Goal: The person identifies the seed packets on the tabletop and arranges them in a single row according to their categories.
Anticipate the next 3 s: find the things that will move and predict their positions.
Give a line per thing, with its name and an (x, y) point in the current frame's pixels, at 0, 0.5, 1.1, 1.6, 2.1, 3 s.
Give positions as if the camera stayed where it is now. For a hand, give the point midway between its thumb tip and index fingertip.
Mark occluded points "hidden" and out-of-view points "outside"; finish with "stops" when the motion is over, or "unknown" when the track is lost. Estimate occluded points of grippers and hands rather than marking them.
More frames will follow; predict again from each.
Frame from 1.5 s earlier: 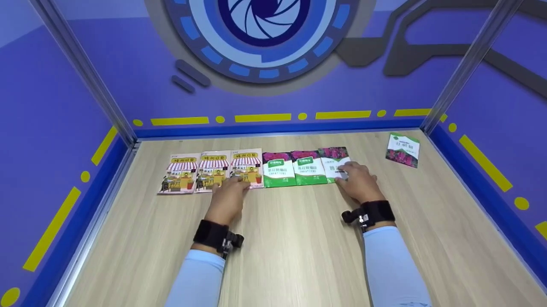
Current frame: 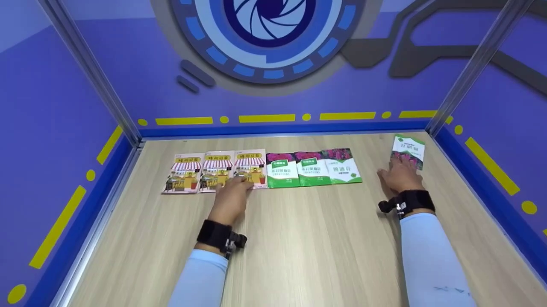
white and green seed packet with magenta flowers: (408, 152) (403, 159) (397, 171) (385, 164) (372, 163) (370, 163)
right hand: (389, 168) (395, 171) (396, 178) (382, 177) (369, 176) (367, 177)

